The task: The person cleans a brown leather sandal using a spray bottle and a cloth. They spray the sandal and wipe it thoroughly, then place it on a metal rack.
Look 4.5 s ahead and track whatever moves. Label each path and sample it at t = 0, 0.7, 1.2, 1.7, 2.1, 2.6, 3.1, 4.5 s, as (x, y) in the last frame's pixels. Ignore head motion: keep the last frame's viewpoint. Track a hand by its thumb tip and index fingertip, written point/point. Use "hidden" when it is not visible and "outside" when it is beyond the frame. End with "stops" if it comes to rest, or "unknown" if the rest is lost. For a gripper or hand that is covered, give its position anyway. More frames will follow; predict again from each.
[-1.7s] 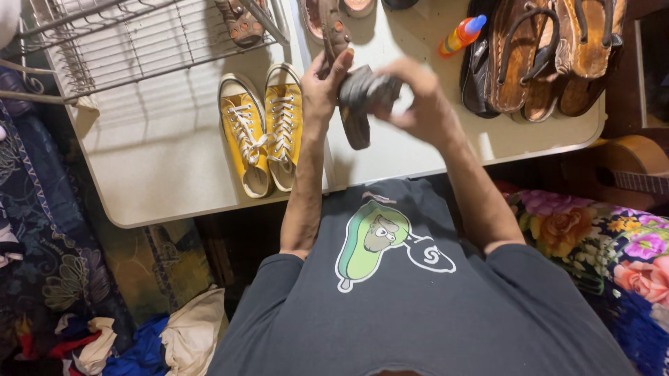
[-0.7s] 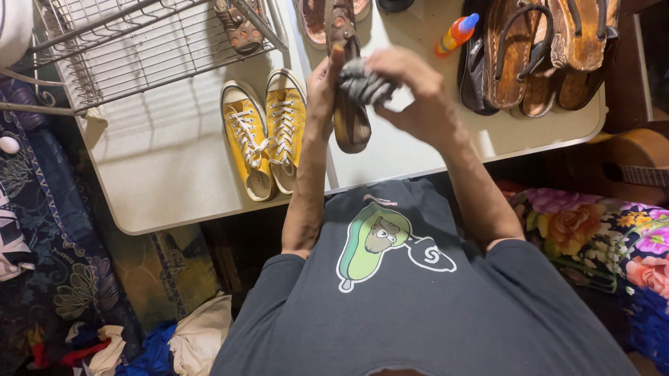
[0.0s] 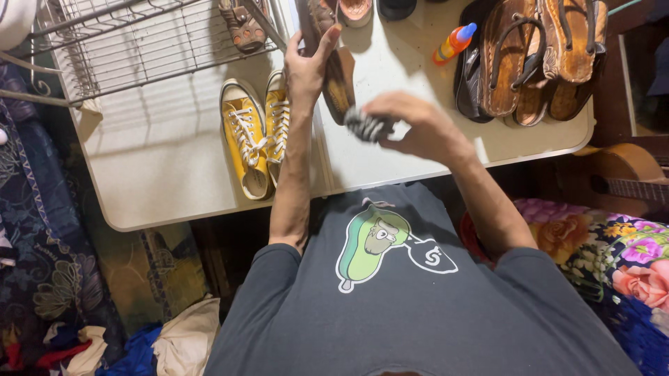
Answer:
gray checkered cloth: (368, 125) (365, 115) (366, 142) (366, 114) (364, 140) (378, 134) (368, 135) (410, 86)
left hand: (332, 38)/(309, 34) (361, 35)/(313, 24) (355, 42)/(305, 32) (355, 41)/(327, 25) (353, 36)/(327, 19) (353, 37)/(310, 16) (347, 33)/(323, 16) (304, 31)/(326, 35)
right hand: (380, 137)/(367, 110) (376, 130)/(366, 107) (380, 144)/(357, 118) (377, 122)/(361, 103) (380, 145)/(359, 127) (394, 146)/(374, 122) (384, 143)/(369, 119) (402, 108)/(411, 78)

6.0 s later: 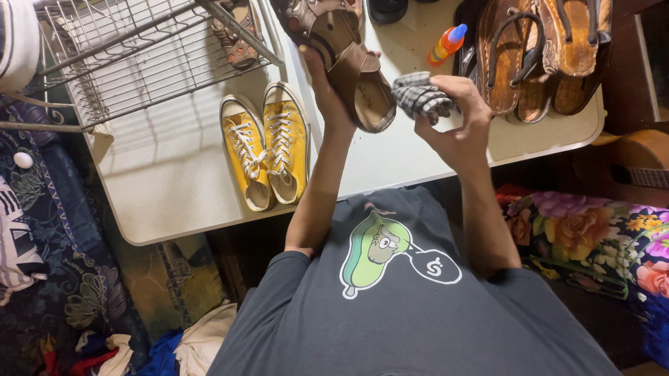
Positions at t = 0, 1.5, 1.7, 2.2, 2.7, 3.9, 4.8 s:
brown leather sandal: (341, 56) (331, 44) (337, 40) (323, 49) (324, 57) (322, 66) (318, 63)
gray checkered cloth: (421, 96) (394, 103) (385, 112) (375, 125) (391, 103) (373, 133) (357, 62)
left hand: (304, 58)/(352, 44) (301, 51)/(338, 31) (304, 47)/(342, 30) (297, 67)/(332, 46) (297, 72)/(322, 48) (291, 73)/(344, 46) (314, 73)/(334, 47)
right hand: (415, 116)/(429, 83) (397, 122)/(396, 89) (398, 124)/(396, 92) (391, 129)/(384, 98) (394, 121)/(392, 92) (384, 138)/(371, 105) (366, 93)/(363, 55)

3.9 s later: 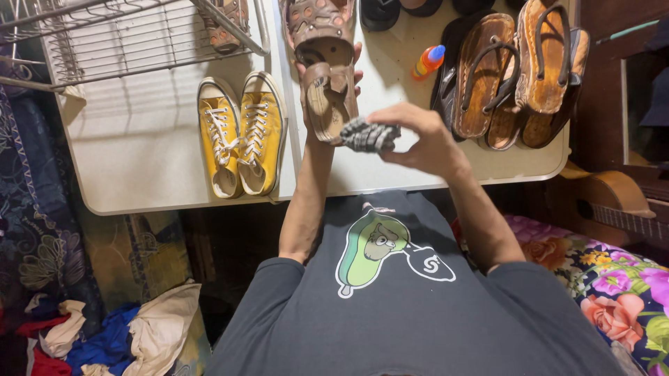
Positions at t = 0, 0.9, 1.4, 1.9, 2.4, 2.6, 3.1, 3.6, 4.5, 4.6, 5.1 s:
brown leather sandal: (326, 63) (323, 58) (330, 61) (327, 60) (327, 54) (331, 59) (328, 67) (328, 69) (328, 72) (330, 75) (341, 74)
gray checkered cloth: (369, 136) (363, 64) (371, 59) (365, 68) (381, 103) (383, 86) (390, 64) (387, 56) (392, 44) (392, 42) (373, 52)
left hand: (294, 64)/(350, 46) (317, 68)/(339, 45) (298, 56)/(353, 38) (295, 85)/(321, 32) (300, 66)/(325, 42) (307, 71)/(332, 51) (304, 85)/(319, 63) (310, 84)/(311, 64) (312, 88)/(309, 67) (313, 90)/(312, 68) (305, 107)/(292, 85)
right hand: (379, 142)/(371, 108) (367, 95)/(369, 58) (374, 80)/(380, 42) (371, 92)/(375, 54) (393, 109)/(385, 83) (408, 95)/(388, 77) (410, 71)/(398, 60) (404, 70)/(388, 54) (414, 60)/(398, 49) (411, 59)/(394, 47) (392, 59)/(375, 44)

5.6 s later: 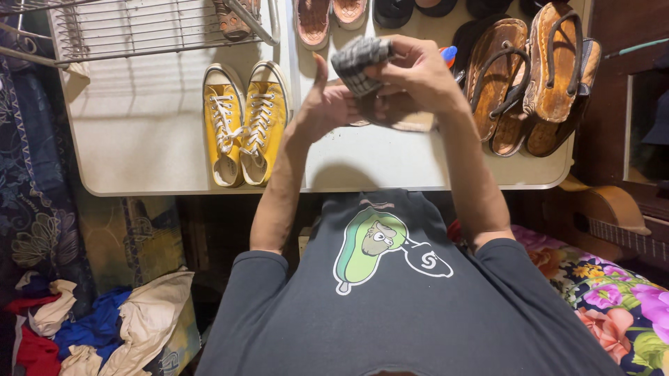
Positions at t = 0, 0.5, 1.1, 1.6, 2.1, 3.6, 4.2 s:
brown leather sandal: (376, 107) (361, 77) (343, 66) (358, 68) (356, 85) (329, 91) (331, 76)
gray checkered cloth: (361, 65) (380, 82) (380, 57) (355, 85) (405, 68) (380, 88) (378, 57)
left hand: (310, 56)/(379, 92) (281, 64)/(351, 49) (285, 75)/(326, 51) (285, 71)/(346, 54) (315, 79)/(357, 80) (279, 84)/(323, 61) (273, 68)/(322, 44)
right hand: (374, 71)/(368, 48) (382, 98)/(399, 72) (374, 79)/(386, 51) (354, 103)/(367, 77) (396, 90)/(425, 74) (372, 101)/(390, 87) (373, 82)/(385, 59)

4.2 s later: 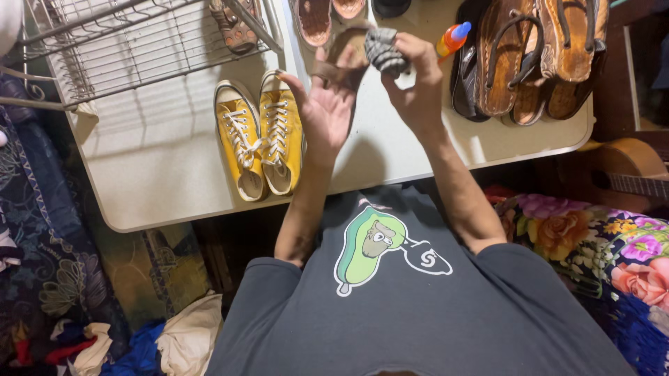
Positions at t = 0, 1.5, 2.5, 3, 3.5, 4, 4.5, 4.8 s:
brown leather sandal: (339, 79) (347, 75) (343, 89) (343, 95) (341, 98) (342, 100) (335, 86) (340, 80)
gray checkered cloth: (386, 52) (368, 77) (382, 62) (365, 71) (355, 81) (368, 77) (360, 104) (356, 87)
left hand: (281, 81)/(325, 47) (276, 87)/(328, 46) (313, 111)/(359, 56) (300, 108)/(360, 62) (323, 102)/(361, 70) (324, 105)/(362, 68) (260, 89)/(333, 43) (269, 85)/(338, 37)
right hand: (384, 78)/(395, 53) (370, 88)/(385, 59) (377, 80)/(385, 52) (364, 88)/(367, 54) (357, 93)/(358, 57) (370, 77)/(361, 43) (374, 112)/(349, 99) (375, 100)/(353, 96)

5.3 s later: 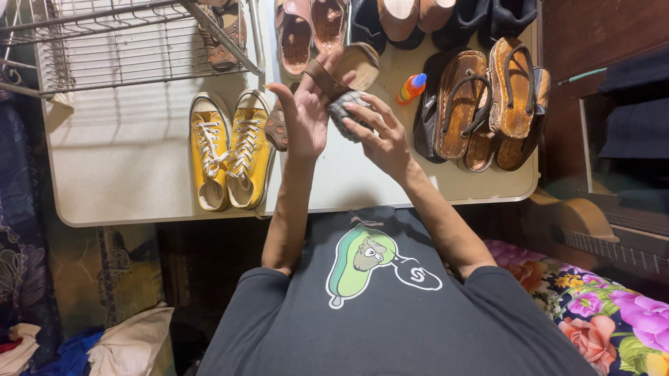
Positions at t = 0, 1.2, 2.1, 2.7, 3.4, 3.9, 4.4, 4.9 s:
brown leather sandal: (324, 96) (349, 103) (338, 101) (343, 98) (335, 93) (357, 105) (347, 100) (357, 119)
gray checkered cloth: (350, 114) (377, 89) (344, 116) (358, 98) (362, 100) (363, 112) (357, 101) (362, 101)
left hand: (266, 90)/(326, 51) (339, 90)/(346, 77) (295, 84)/(325, 69) (300, 100)/(334, 67) (348, 138)/(345, 70) (321, 124)/(360, 84) (315, 104)/(368, 87) (317, 83)/(373, 108)
right hand: (363, 125)/(345, 119) (362, 100)/(380, 72) (352, 127)/(346, 97) (350, 114)/(361, 75) (354, 120)/(364, 89) (357, 119)/(368, 89) (352, 108)/(368, 81) (365, 118)/(371, 90)

